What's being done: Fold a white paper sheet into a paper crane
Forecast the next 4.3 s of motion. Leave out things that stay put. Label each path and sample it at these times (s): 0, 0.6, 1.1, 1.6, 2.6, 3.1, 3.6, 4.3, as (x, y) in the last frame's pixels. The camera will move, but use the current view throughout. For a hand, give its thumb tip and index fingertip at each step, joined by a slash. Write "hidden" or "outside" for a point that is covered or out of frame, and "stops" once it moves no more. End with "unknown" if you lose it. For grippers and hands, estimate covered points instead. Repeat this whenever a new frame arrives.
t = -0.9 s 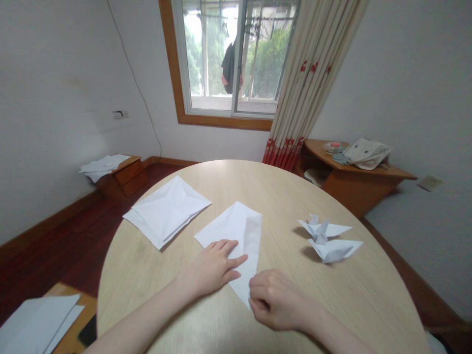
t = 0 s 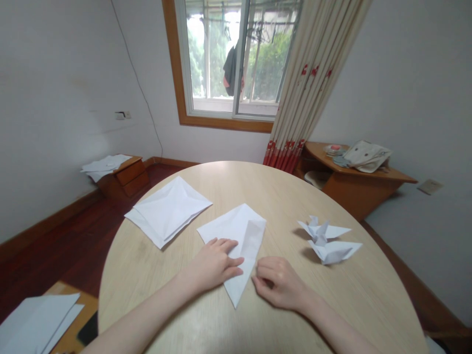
white square paper sheet: (237, 244) (239, 244) (238, 241) (240, 241) (238, 237) (235, 242) (230, 253) (224, 268)
left hand: (241, 273)/(244, 264) (242, 281)/(241, 254) (241, 277)/(248, 272) (244, 289)/(249, 272) (241, 254)/(236, 263) (238, 250)/(233, 257) (240, 260)/(239, 255) (247, 281)/(256, 273)
right hand: (256, 275)/(265, 290) (260, 257)/(254, 252) (271, 258)/(250, 253) (264, 269)/(250, 265) (264, 253)/(263, 261) (265, 249)/(267, 260) (263, 250)/(263, 259) (257, 261)/(258, 270)

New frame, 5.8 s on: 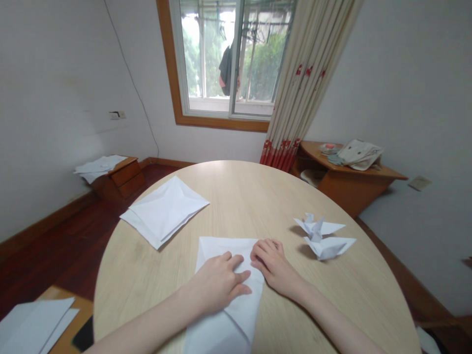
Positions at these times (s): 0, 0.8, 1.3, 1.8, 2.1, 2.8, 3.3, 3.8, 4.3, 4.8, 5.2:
left hand: (250, 291)/(249, 278) (251, 289)/(248, 274) (248, 286)/(242, 274) (248, 284)/(243, 275) (248, 284)/(243, 275) (248, 285)/(243, 274) (248, 285)/(243, 276) (248, 283)/(243, 276) (243, 271)/(240, 269) (245, 266)/(241, 270) (237, 260)/(239, 255)
right hand: (255, 259)/(253, 264) (259, 259)/(262, 265) (258, 271)/(269, 284) (259, 265)/(267, 277) (258, 256)/(265, 267) (257, 239)/(261, 250) (258, 233)/(261, 245) (257, 235)/(256, 242) (248, 255)/(244, 251) (249, 255)/(243, 254) (257, 247)/(253, 254)

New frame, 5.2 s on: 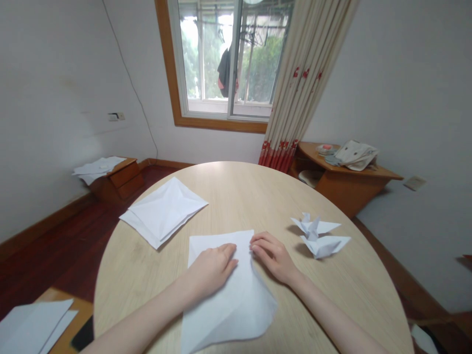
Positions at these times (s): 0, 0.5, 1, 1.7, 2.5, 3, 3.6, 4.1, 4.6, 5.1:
white square paper sheet: (226, 284) (230, 282) (231, 279) (235, 274) (236, 263) (236, 258) (235, 248) (240, 248) (239, 255) (238, 254)
left hand: (235, 259)/(237, 254) (235, 262)/(238, 255) (235, 264)/(238, 252) (224, 344)/(240, 261) (212, 295)/(223, 296) (222, 251)/(220, 254) (217, 231)/(215, 231) (226, 238)/(232, 231) (232, 251)/(235, 241) (237, 264)/(233, 240)
right hand: (255, 246)/(250, 253) (248, 251)/(256, 256) (250, 252)/(247, 252) (253, 250)/(243, 241) (252, 262)/(242, 261) (284, 244)/(249, 253) (268, 239)/(255, 236) (262, 242)/(263, 219) (248, 255)/(241, 241) (242, 265)/(242, 239)

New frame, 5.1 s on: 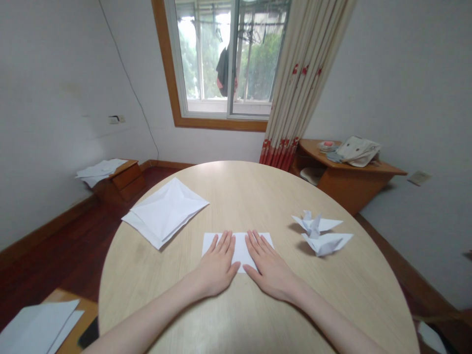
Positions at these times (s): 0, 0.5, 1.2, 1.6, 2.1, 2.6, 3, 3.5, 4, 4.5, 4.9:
left hand: (239, 263)/(235, 239) (237, 266)/(235, 238) (226, 271)/(234, 238) (216, 273)/(227, 237) (209, 272)/(221, 238) (204, 273)/(214, 228) (207, 276)/(216, 231) (238, 278)/(233, 228) (236, 277)/(236, 228) (238, 269)/(241, 226) (234, 256)/(239, 221)
right hand: (244, 264)/(244, 238) (243, 264)/(243, 236) (250, 264)/(248, 235) (257, 268)/(256, 230) (270, 269)/(264, 229) (269, 268)/(265, 228) (261, 270)/(256, 230) (256, 272)/(254, 227) (258, 249)/(253, 228) (267, 240)/(259, 232) (272, 246)/(260, 237)

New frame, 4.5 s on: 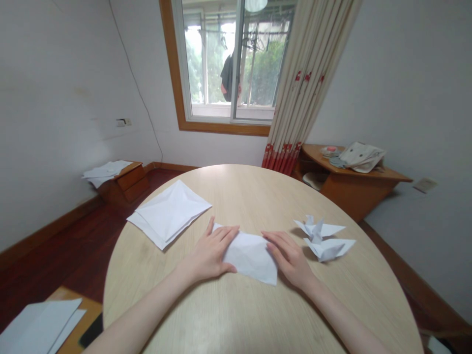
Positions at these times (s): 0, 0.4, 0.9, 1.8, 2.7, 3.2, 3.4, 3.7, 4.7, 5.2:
white square paper sheet: (243, 254) (244, 249) (245, 250) (244, 250) (235, 252) (235, 252) (234, 251) (235, 250) (237, 247) (242, 243)
left hand: (240, 271)/(243, 229) (236, 258)/(242, 223) (234, 253)/(243, 231) (233, 257)/(226, 249) (228, 254)/(235, 240) (229, 253)/(235, 240) (232, 252)/(236, 242) (232, 244)/(237, 249) (217, 244)/(241, 244) (220, 262)/(225, 261)
right hand: (269, 244)/(261, 236) (275, 250)/(262, 240) (285, 257)/(264, 245) (282, 253)/(268, 250) (260, 260)/(255, 253) (250, 290)/(241, 260) (254, 279)/(248, 271) (261, 266)/(255, 268) (268, 257)/(261, 258) (270, 258)/(261, 253)

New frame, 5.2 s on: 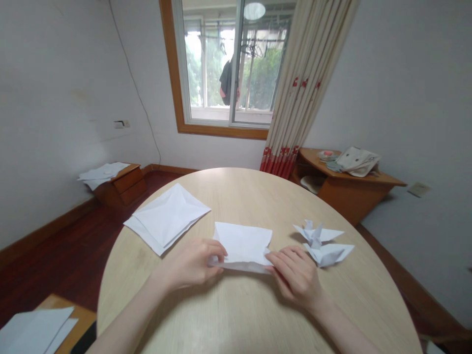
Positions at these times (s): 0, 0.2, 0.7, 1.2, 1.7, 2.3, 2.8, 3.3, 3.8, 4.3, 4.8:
left hand: (219, 269)/(225, 268) (215, 277)/(218, 275) (213, 279)/(213, 278) (216, 268)/(215, 264) (218, 241)/(215, 242) (216, 237)/(220, 229) (235, 260)/(238, 235) (235, 260)/(237, 241) (233, 259)/(237, 240) (224, 258)/(229, 241) (214, 258)/(222, 241)
right hand: (271, 264)/(262, 259) (276, 266)/(262, 256) (270, 280)/(259, 262) (268, 273)/(260, 261) (278, 259)/(274, 232) (275, 256)/(260, 239) (251, 264)/(242, 242) (246, 262)/(242, 241) (241, 257)/(240, 239) (243, 258)/(240, 241) (260, 257)/(253, 241)

